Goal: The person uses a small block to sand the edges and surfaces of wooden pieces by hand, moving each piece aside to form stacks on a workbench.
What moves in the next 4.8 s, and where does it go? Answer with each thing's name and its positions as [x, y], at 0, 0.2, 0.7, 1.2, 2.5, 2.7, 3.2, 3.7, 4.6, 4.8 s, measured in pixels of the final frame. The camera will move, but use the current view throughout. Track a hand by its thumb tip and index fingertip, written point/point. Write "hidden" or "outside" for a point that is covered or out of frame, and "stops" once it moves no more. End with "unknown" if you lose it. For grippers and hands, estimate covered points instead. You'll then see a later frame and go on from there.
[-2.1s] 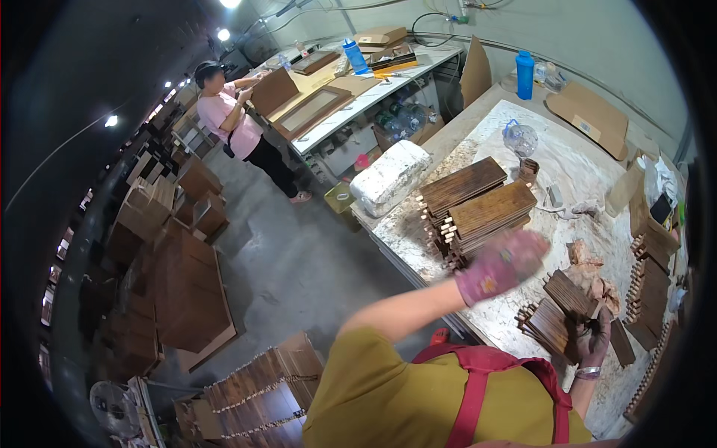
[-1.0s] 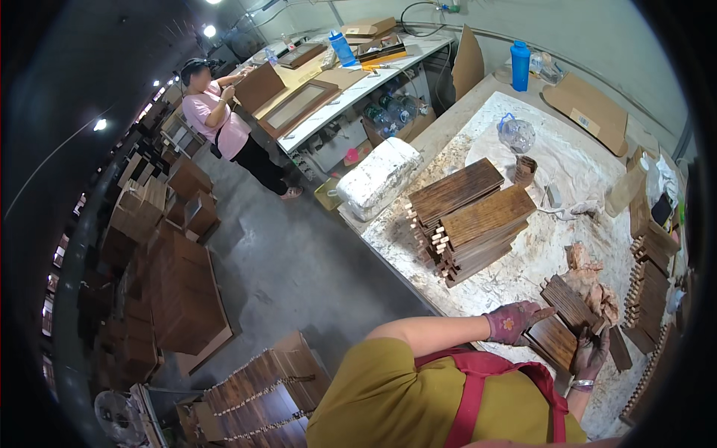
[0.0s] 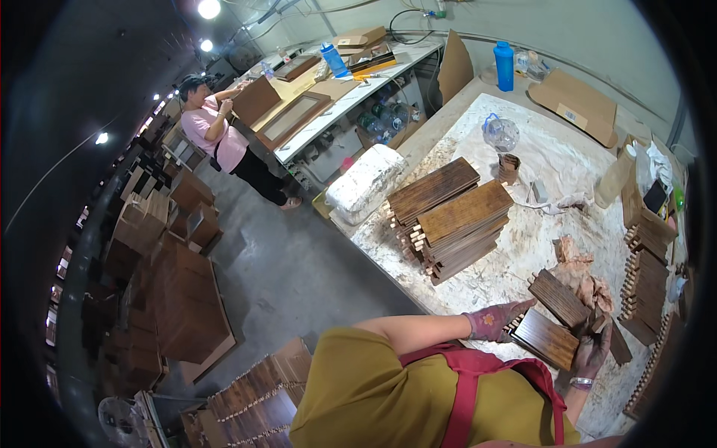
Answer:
small sanding block: [599, 323] [601, 321] [593, 340] [590, 347] [565, 283] [583, 337] [541, 358] [599, 316] [604, 338] [607, 332]
brown wooden slat with pegs: [547, 338] [548, 340] [576, 347] [569, 348] [550, 336] [559, 340] [558, 340] [563, 344] [555, 345] [553, 345]
small pile of wooden slats: [543, 345] [544, 346] [551, 357] stops
left hand: [506, 338]/[533, 297] [507, 341]/[534, 297] [550, 346]/[572, 314] [548, 357]/[569, 323] [552, 366]/[567, 347] [548, 317]/[558, 306] [536, 319]/[545, 313] [527, 360]/[562, 332] [536, 357]/[567, 323] [531, 356]/[567, 321]
right hand: [607, 327]/[607, 313] [610, 324]/[610, 311] [608, 343]/[609, 339] [593, 345]/[598, 343] [561, 295]/[565, 283] [573, 338]/[579, 331] [540, 359]/[548, 354] [583, 320]/[592, 315] [620, 333]/[621, 323] [616, 336]/[618, 324]

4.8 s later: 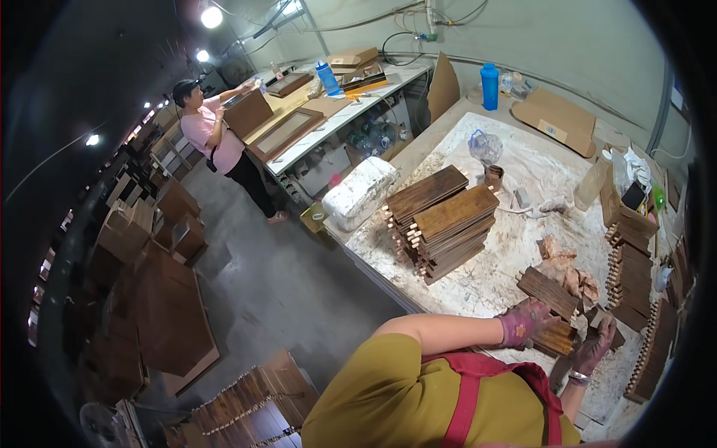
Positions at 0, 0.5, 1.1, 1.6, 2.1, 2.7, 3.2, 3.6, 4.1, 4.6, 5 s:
small sanding block: [597, 320] [628, 334] [605, 336] [601, 338] [597, 337] [594, 336] [573, 353] [552, 291] [589, 310] [514, 303] [577, 303]
brown wooden slat with pegs: [547, 332] [573, 319] [547, 330] [548, 327] [547, 330] [564, 331] [562, 328] [538, 321] [546, 318] [547, 319] [552, 324]
left hand: [525, 349]/[557, 313] [551, 329]/[563, 310] [535, 346]/[557, 310] [527, 349]/[556, 309] [535, 347]/[558, 310] [537, 347]/[559, 308] [537, 344]/[557, 310] [530, 366]/[543, 351] [532, 367]/[557, 348] [526, 372]/[543, 352] [522, 351]/[541, 313]
right hand: [606, 322]/[607, 312] [632, 342]/[636, 331] [614, 339]/[612, 334] [606, 340]/[607, 331] [604, 339]/[603, 331] [598, 332]/[599, 333] [574, 352]/[576, 354] [549, 296]/[550, 290] [582, 315]/[583, 308] [513, 316]/[512, 307] [579, 300]/[580, 294]

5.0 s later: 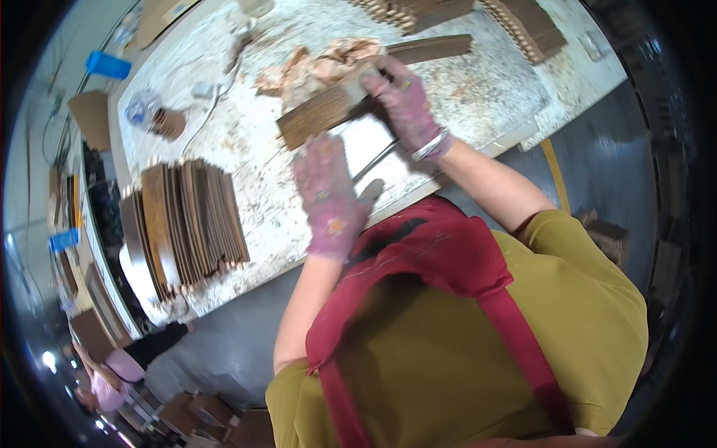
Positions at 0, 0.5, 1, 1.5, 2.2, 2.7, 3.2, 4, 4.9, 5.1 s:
small sanding block: [361, 83] [406, 50] [413, 67] [428, 85] [426, 89] [420, 99] [349, 197] [328, 152] [465, 43] [451, 81]
brown wooden slat with pegs: [361, 146] [360, 141] [269, 185] [257, 193] stops
brown wooden slat with pegs: [325, 112] [325, 112] [325, 112] [326, 110] [372, 139] [376, 135] [369, 137] [352, 155] [375, 112] [368, 139]
left hand: [380, 180]/[343, 138] [370, 171]/[343, 128] [287, 198]/[269, 189] [308, 147]/[292, 114] [372, 173]/[347, 124] [378, 164]/[353, 119] [355, 138]/[354, 114] [411, 160]/[395, 123] [373, 138]/[362, 103] [362, 139]/[348, 109]
right hand: [356, 81]/[353, 70] [417, 50]/[416, 35] [424, 68]/[417, 53] [436, 81]/[428, 67] [426, 83]/[424, 79] [417, 100]/[423, 97] [353, 204]/[346, 192] [342, 157]/[321, 139] [467, 42]/[462, 29] [452, 72]/[450, 65]

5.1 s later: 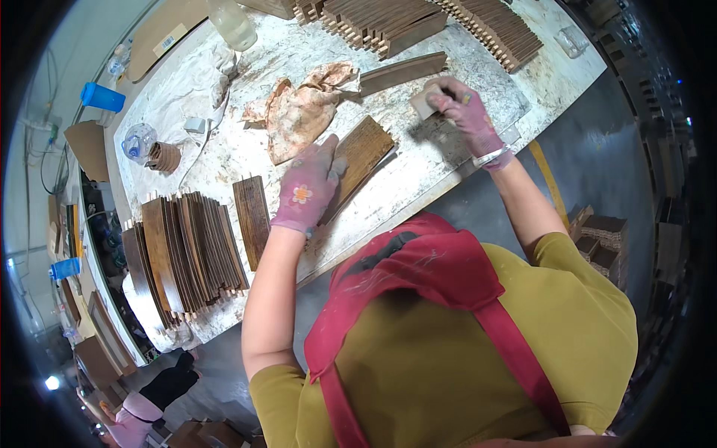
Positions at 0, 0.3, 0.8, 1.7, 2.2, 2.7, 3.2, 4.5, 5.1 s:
small sanding block: [427, 102] [382, 113] [370, 116] [299, 190] [304, 114] [407, 80] [365, 108] [323, 143] [326, 136]
brown wooden slat with pegs: [352, 166] [355, 163] [328, 177] [332, 186] [334, 172] [281, 174] [254, 223] [254, 219] [249, 220]
left hand: [346, 166]/[332, 138] [360, 184]/[334, 140] [374, 188]/[369, 156] [368, 182]/[366, 160] [368, 180]/[352, 155] [303, 206]/[270, 173] [275, 233]/[242, 222] [276, 226]/[240, 216] [280, 222]/[250, 211]
right hand: [426, 94]/[425, 85] [379, 107]/[385, 105] [366, 125]/[364, 108] [308, 190]/[291, 179] [302, 124]/[293, 99] [414, 69]/[405, 64] [371, 102]/[362, 94] [326, 123]/[314, 122] [329, 120]/[318, 121]

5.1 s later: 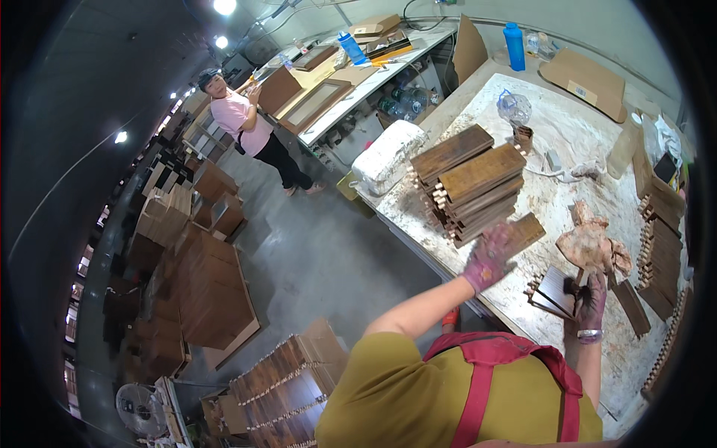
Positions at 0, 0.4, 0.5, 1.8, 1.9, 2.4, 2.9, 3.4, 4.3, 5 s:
small sanding block: [583, 277] [608, 273] [610, 275] [540, 258] [530, 255] [512, 229] [522, 238] [518, 225] [492, 207] [522, 200]
brown wooden slat with pegs: [516, 237] [505, 224] stops
tall double stack of wooden slats: [468, 184] [468, 184] [468, 184] [472, 185] [473, 185] [472, 185] [499, 202] [491, 194] [453, 174] [452, 157]
left hand: [514, 263]/[519, 235] [477, 262]/[487, 251] [436, 191]/[443, 177] [434, 158]/[445, 162] [437, 158]/[448, 164] [452, 169]/[463, 177] [460, 195]/[470, 203] [451, 204]/[460, 205] [423, 173]/[433, 169] [368, 142]/[368, 139]
right hand: [595, 273]/[591, 265] [617, 277]/[618, 267] [614, 281]/[615, 269] [555, 251]/[546, 247] [543, 247]/[535, 244] [521, 230]/[506, 226] [526, 235]/[520, 227] [520, 222]/[515, 218] [499, 205]/[486, 201] [536, 195]/[531, 195]

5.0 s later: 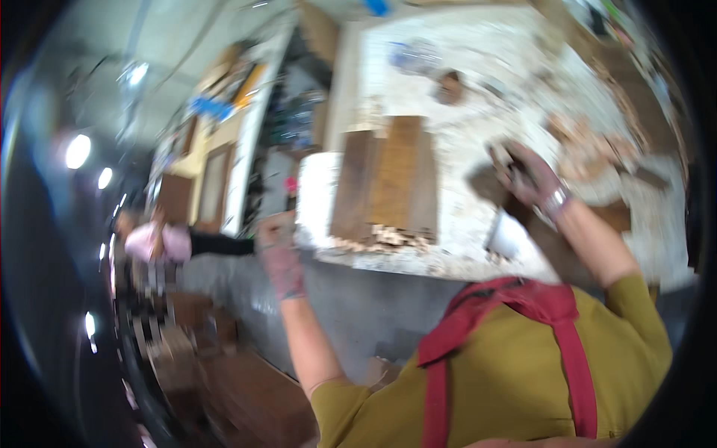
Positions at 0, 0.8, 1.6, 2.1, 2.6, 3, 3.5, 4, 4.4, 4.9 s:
small sanding block: [500, 157] [513, 111] [503, 129] [502, 133] [503, 134] [507, 131] [485, 74] [455, 75] [460, 73] [464, 73]
flat wooden stirring stick: hidden [445, 87] [461, 84] [461, 87] [460, 85] [458, 83] [440, 76] [437, 72] [439, 70] [442, 77]
left hand: [294, 218]/[291, 212] [442, 85]/[419, 90] [445, 83]/[444, 81] [447, 87]/[446, 85] [455, 87]/[453, 85] [447, 79]/[442, 74] [426, 65]/[422, 72] [422, 66]/[420, 67] [423, 63]/[421, 63] [433, 70]/[434, 66]
right hand: [512, 142]/[505, 145] [521, 103]/[516, 105] [512, 121]/[504, 122] [510, 121]/[502, 123] [511, 123]/[503, 125] [514, 123]/[508, 120] [484, 74]/[487, 71] [456, 72]/[462, 66] [461, 69]/[464, 66] [469, 68]/[469, 66]

